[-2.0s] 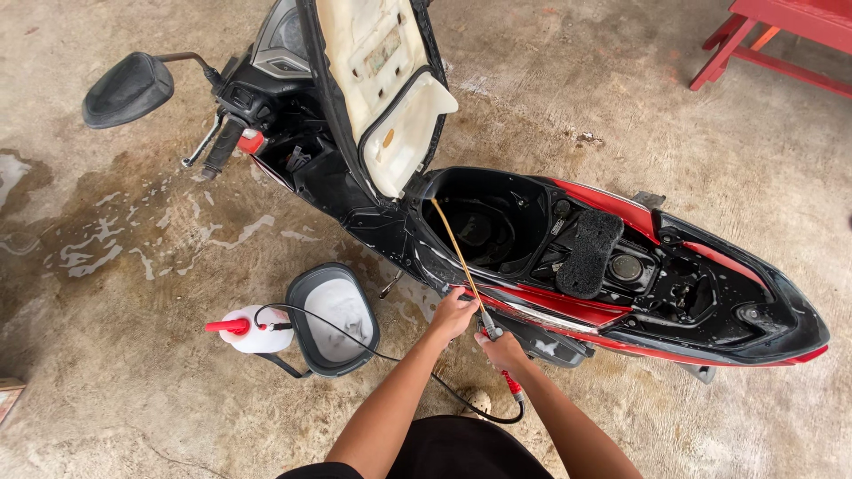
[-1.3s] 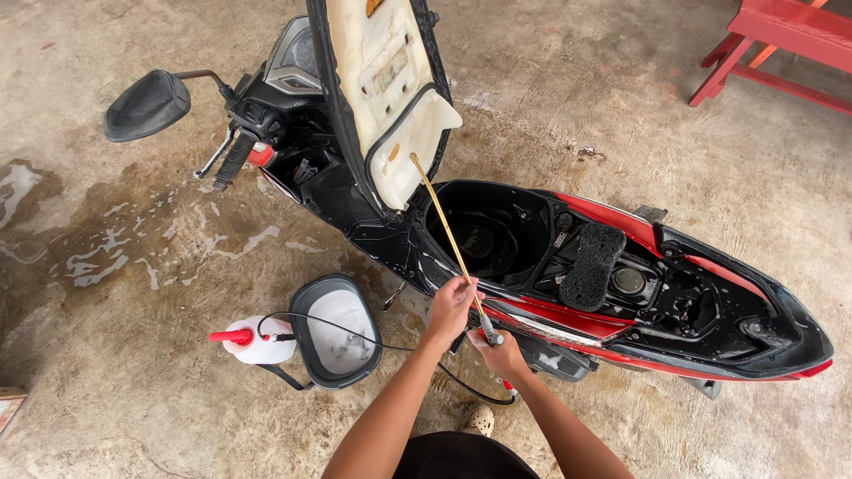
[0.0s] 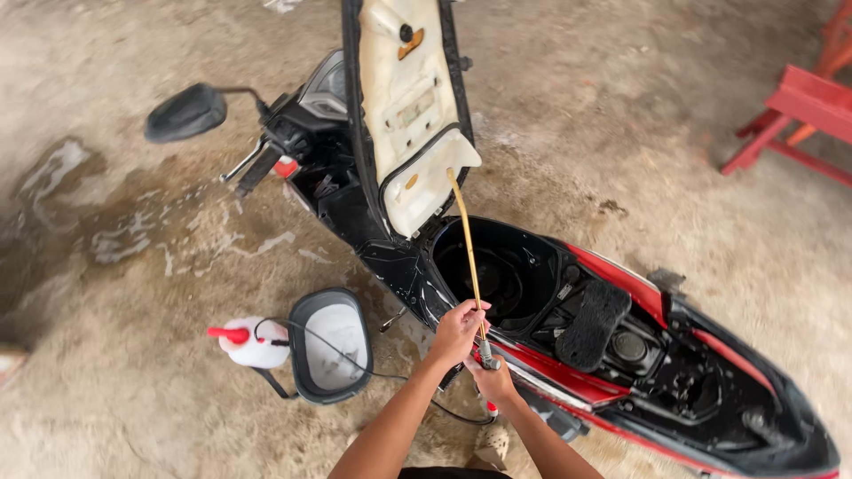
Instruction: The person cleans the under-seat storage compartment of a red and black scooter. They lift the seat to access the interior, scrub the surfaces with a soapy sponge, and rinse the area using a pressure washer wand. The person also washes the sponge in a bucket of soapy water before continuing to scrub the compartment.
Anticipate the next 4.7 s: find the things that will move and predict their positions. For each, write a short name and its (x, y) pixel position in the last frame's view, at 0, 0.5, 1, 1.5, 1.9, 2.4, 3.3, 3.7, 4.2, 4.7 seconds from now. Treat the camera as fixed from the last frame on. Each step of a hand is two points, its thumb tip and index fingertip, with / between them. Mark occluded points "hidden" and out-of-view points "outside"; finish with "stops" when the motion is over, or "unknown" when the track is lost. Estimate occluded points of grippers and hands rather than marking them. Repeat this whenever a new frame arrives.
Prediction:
brass spray wand with red handle: (477, 293) (479, 272) (468, 282) (474, 295) (476, 304) (480, 304) (481, 318) (480, 320) (499, 322) (455, 313)
left hand: (482, 313)/(488, 309) (494, 298)/(499, 293) (482, 297)/(488, 293) (488, 322)/(485, 314) (492, 329)/(486, 316) (486, 330)/(477, 318) (477, 334)/(462, 323) (477, 335)/(462, 323) (487, 335)/(470, 327) (433, 327)/(431, 335)
right hand: (468, 359)/(474, 370) (480, 345)/(489, 358) (475, 346)/(479, 356) (480, 350)/(485, 358) (478, 352)/(485, 361) (478, 349)/(486, 361) (483, 362)/(499, 374) (482, 359)/(496, 373) (481, 357)/(485, 369) (428, 346)/(422, 347)

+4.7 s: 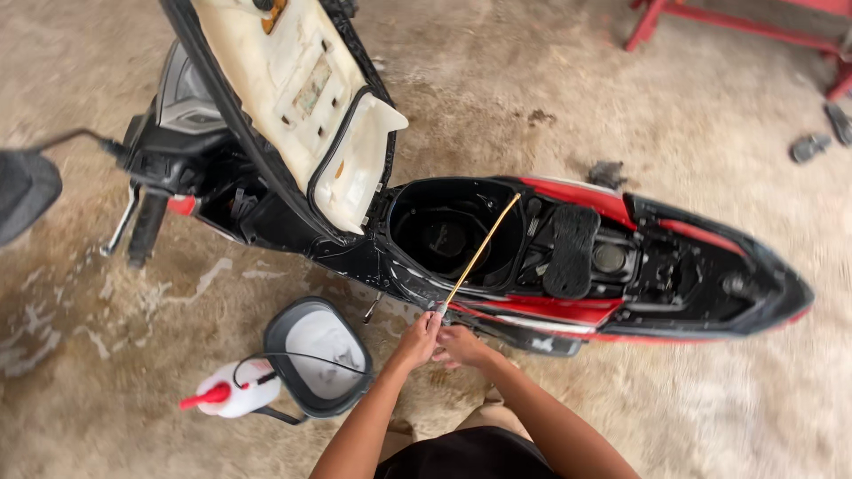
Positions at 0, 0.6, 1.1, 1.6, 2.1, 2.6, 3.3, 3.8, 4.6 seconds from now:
brass spray wand with red handle: (454, 291) (426, 312) (453, 310) (511, 316) (507, 320) (464, 327) (395, 335) (385, 343) (407, 386)
left hand: (438, 314)/(438, 320) (396, 328)/(384, 343) (411, 327)/(401, 333) (465, 327)/(451, 329) (469, 330)/(454, 328) (422, 340)/(410, 344) (350, 362)/(342, 365) (352, 367)/(336, 373) (380, 419)/(371, 406)
right hand: (438, 332)/(431, 333) (445, 292)/(440, 294) (525, 291)/(540, 288) (574, 305)/(576, 301) (575, 298)/(565, 289) (528, 301)/(518, 298) (442, 300)/(438, 301) (417, 316)/(412, 317) (395, 395)/(384, 394)

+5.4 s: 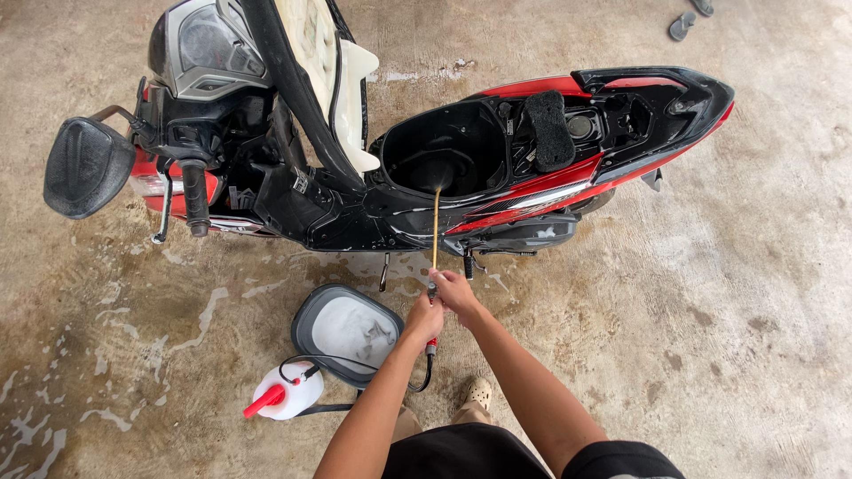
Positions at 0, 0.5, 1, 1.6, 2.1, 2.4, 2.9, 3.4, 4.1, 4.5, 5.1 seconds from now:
brass spray wand with red handle: (434, 266) (446, 266) (466, 265) (471, 259) (473, 256) (490, 259) (518, 256) (545, 250) (607, 216) (572, 165) (510, 174)
left hand: (437, 297)/(438, 297) (450, 289)/(451, 290) (461, 296)/(457, 288) (466, 290)/(464, 283) (467, 291)/(466, 288) (475, 296)/(473, 285) (509, 289)/(505, 281) (540, 278)/(532, 271) (565, 259)/(550, 249) (533, 223)/(527, 221) (502, 187)/(497, 191)
right hand: (434, 272)/(429, 282) (439, 284)/(441, 293) (454, 286)/(455, 289) (460, 282)/(458, 283) (461, 283)/(458, 285) (469, 284)/(469, 281) (502, 280)/(496, 278) (533, 272)/(524, 277) (601, 243)/(585, 235) (594, 192)/(574, 194) (536, 174)/(534, 192)

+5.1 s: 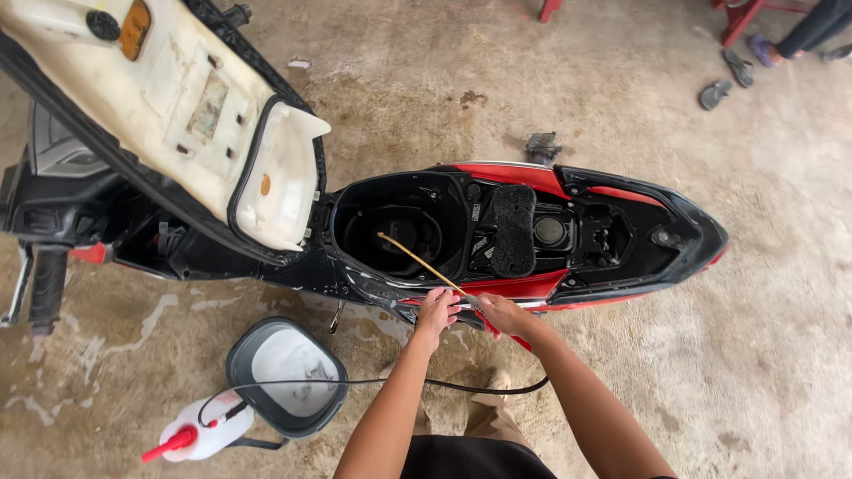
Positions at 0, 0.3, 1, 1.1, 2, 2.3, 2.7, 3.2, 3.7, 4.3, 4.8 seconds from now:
brass spray wand with red handle: (453, 286) (455, 273) (478, 280) (480, 281) (480, 275) (479, 276) (478, 278) (481, 274) (473, 267) stops
left hand: (448, 291)/(447, 288) (455, 272)/(454, 270) (483, 275)/(474, 279) (484, 275)/(477, 278) (478, 270)/(478, 275) (476, 273)/(476, 278) (473, 272)/(470, 278) (473, 270)/(472, 276) (465, 261)/(463, 267) (459, 254)/(454, 260) (464, 259)/(470, 266)
right hand: (477, 297)/(477, 309) (479, 303)/(494, 310) (509, 301)/(535, 310) (509, 300)/(536, 308) (511, 294)/(522, 304) (505, 291)/(513, 302) (501, 290)/(510, 297) (501, 284)/(512, 289) (504, 279)/(505, 279) (501, 275)/(508, 282) (502, 264)/(495, 283)

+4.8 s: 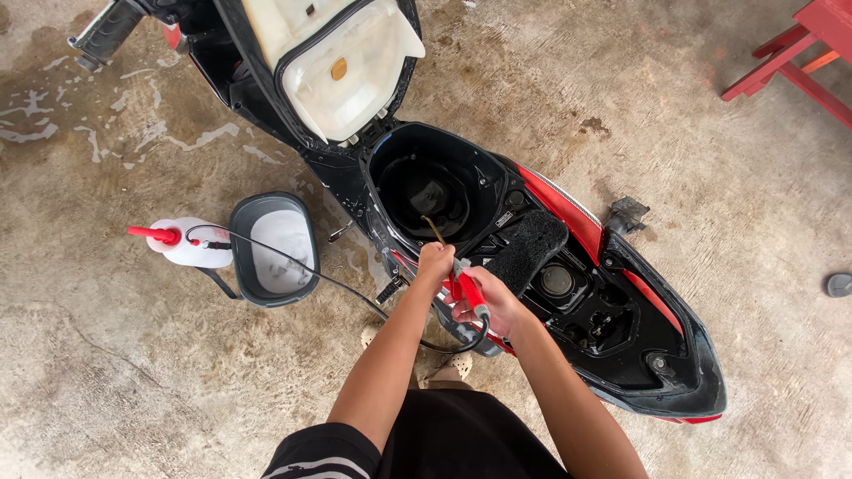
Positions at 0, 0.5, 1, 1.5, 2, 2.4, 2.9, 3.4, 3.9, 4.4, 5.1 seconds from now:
brass spray wand with red handle: (449, 255) (449, 257) (448, 252) (435, 252) (406, 252) (355, 254) (336, 255) (321, 258) (318, 259) (288, 240) (281, 270)
left hand: (451, 247)/(452, 256) (448, 254)/(451, 254) (437, 251)/(440, 263) (421, 279)/(426, 283) (384, 289)/(375, 283) (317, 287)/(311, 278) (299, 272)/(295, 277) (282, 269)/(260, 281) (268, 273)/(242, 282) (242, 255)/(219, 265) (231, 279)/(226, 284)
right hand: (468, 268)/(452, 281) (442, 268)/(443, 266) (437, 263)/(433, 267) (424, 262)/(423, 263) (373, 280)/(384, 277) (312, 276)/(377, 253) (289, 261)/(337, 247) (270, 258)/(307, 258) (302, 249)/(314, 253) (282, 241)/(319, 233) (280, 269)/(311, 273)

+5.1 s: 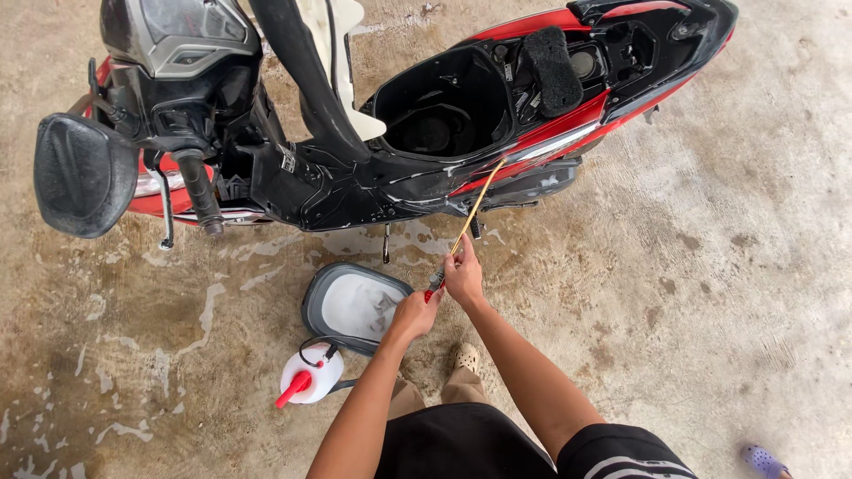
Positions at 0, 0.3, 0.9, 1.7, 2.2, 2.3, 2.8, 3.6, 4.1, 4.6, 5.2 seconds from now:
brass spray wand with red handle: (453, 251) (465, 242) (505, 235) (484, 237) (437, 228) (432, 227) (460, 190) (488, 142) (494, 122) (482, 125) (425, 228)
black sponge: (552, 71) (552, 71) (552, 71) (552, 71) (552, 71) (552, 71) (552, 71) (552, 71) (552, 71) (540, 74) (449, 208)
left hand: (440, 291)/(432, 307) (454, 283)/(444, 300) (488, 276)/(474, 287) (478, 272)/(469, 287) (444, 260)/(451, 276) (439, 261)/(446, 279) (460, 223)/(467, 238) (504, 170)/(499, 183) (512, 146)/(506, 162) (500, 153)/(498, 166) (453, 263)/(449, 271)
right hand: (448, 256)/(467, 235) (459, 246)/(475, 226) (500, 237)/(518, 220) (476, 253)/(482, 238) (434, 254)/(437, 253) (430, 255)/(433, 255) (457, 219)/(455, 215) (542, 128)/(550, 114) (538, 115)/(574, 79) (540, 107)/(554, 97) (471, 232)/(477, 216)

